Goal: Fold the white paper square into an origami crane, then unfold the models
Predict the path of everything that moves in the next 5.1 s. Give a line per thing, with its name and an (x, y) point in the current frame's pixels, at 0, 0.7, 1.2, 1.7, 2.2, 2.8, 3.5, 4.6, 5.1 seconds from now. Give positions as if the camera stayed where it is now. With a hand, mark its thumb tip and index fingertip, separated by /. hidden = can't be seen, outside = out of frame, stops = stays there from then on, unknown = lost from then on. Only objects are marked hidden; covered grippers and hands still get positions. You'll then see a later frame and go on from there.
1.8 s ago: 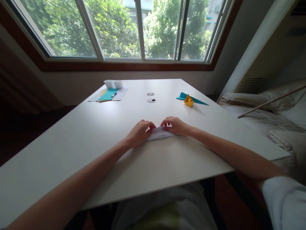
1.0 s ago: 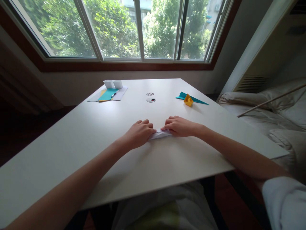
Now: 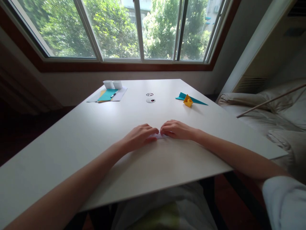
left hand: (156, 138)/(158, 136) (156, 139)/(156, 138) (155, 128)/(157, 128) (154, 131)/(156, 132) (155, 131)/(159, 131) (155, 136)/(164, 135) (148, 137)/(152, 133) (154, 135)/(161, 133) (154, 136)/(158, 138)
right hand: (166, 132)/(161, 135) (165, 133)/(163, 135) (163, 126)/(161, 127) (164, 128)/(163, 131) (163, 126)/(161, 128) (168, 129)/(164, 130) (167, 131)/(165, 132) (166, 129)/(164, 129) (167, 134)/(166, 130)

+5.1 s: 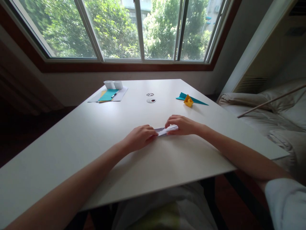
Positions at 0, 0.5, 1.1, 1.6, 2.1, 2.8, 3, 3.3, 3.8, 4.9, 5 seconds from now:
left hand: (155, 136)/(159, 137) (153, 135)/(158, 135) (158, 139)/(158, 139) (160, 142)/(160, 140) (164, 145)/(161, 137) (163, 145)/(162, 137) (164, 145)/(160, 134) (164, 145)/(159, 131) (165, 147)/(159, 127) (165, 164)/(161, 151) (163, 154)/(165, 146)
right hand: (168, 134)/(166, 130) (166, 131)/(167, 133) (167, 130)/(167, 132) (165, 128)/(160, 127) (161, 128)/(159, 129) (161, 126)/(160, 127) (163, 128)/(159, 129) (162, 140)/(157, 126) (161, 139)/(157, 125) (161, 130)/(156, 122) (162, 132)/(156, 124)

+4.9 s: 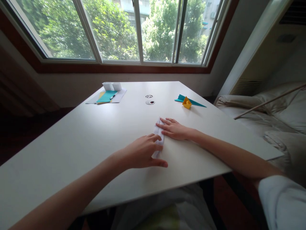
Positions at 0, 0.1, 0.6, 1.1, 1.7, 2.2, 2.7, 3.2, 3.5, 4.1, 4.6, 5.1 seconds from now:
left hand: (166, 165)/(161, 152) (164, 156)/(165, 148) (154, 137)/(160, 135) (154, 139)/(159, 134) (154, 141)/(159, 135) (154, 137)/(159, 135) (154, 139)/(159, 135) (156, 133)/(155, 137) (156, 131)/(155, 134) (154, 130)/(155, 129) (154, 131)/(158, 132) (151, 136)/(160, 130)
right hand: (161, 132)/(156, 124) (162, 133)/(156, 126) (165, 132)/(161, 131) (169, 141)/(161, 131) (166, 134)/(161, 131) (170, 145)/(160, 131) (165, 135)/(161, 132) (163, 133)/(162, 133) (163, 129)/(162, 131) (161, 129)/(159, 124) (160, 129)/(157, 126) (161, 129)/(161, 130)

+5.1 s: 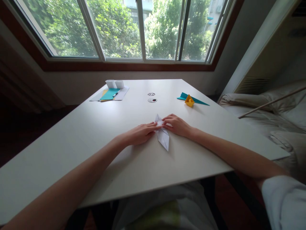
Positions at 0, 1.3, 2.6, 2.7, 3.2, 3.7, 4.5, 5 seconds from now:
folded white paper: (162, 134) (160, 131) (161, 134) (161, 134) (160, 125) (159, 119) (159, 122) (159, 122)
left hand: (153, 132)/(163, 126) (156, 125)/(157, 116) (154, 132)/(159, 128) (155, 132)/(159, 129) (157, 133)/(159, 130) (156, 125)/(155, 123) (156, 126)/(156, 128) (157, 126)/(155, 129)
right hand: (163, 126)/(163, 127) (166, 128)/(161, 126) (169, 129)/(162, 128) (169, 130)/(161, 127) (165, 126)/(163, 128) (164, 125)/(163, 114) (163, 124)/(160, 122) (162, 124)/(162, 125)

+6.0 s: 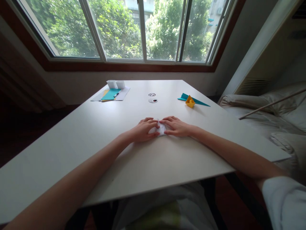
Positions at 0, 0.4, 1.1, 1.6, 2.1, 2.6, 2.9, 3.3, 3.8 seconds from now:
folded white paper: (161, 128) (161, 129) (161, 124) (163, 120) (159, 114) stops
left hand: (158, 134)/(160, 129) (158, 135)/(159, 130) (160, 130)/(158, 124) (161, 124)/(160, 115) (158, 119)/(151, 114) (158, 119)/(158, 116) (161, 121)/(158, 117) (161, 122)/(157, 118) (157, 119)/(158, 116)
right hand: (164, 133)/(159, 122) (165, 136)/(158, 121) (163, 129)/(163, 119) (163, 125)/(162, 117) (164, 120)/(164, 114) (162, 122)/(163, 118) (163, 122)/(162, 117) (162, 126)/(161, 121) (164, 121)/(164, 117)

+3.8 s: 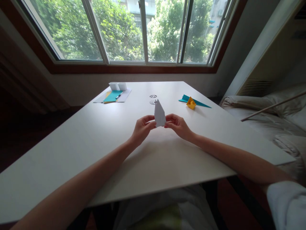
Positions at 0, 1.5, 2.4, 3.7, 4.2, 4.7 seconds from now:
folded white paper: (160, 115) (160, 116) (161, 113) (159, 119) (161, 121) (162, 129)
left hand: (158, 121)/(159, 119) (159, 122)/(157, 119) (162, 126)/(159, 121) (160, 122)/(158, 121) (160, 121)/(159, 124) (160, 131)/(158, 125)

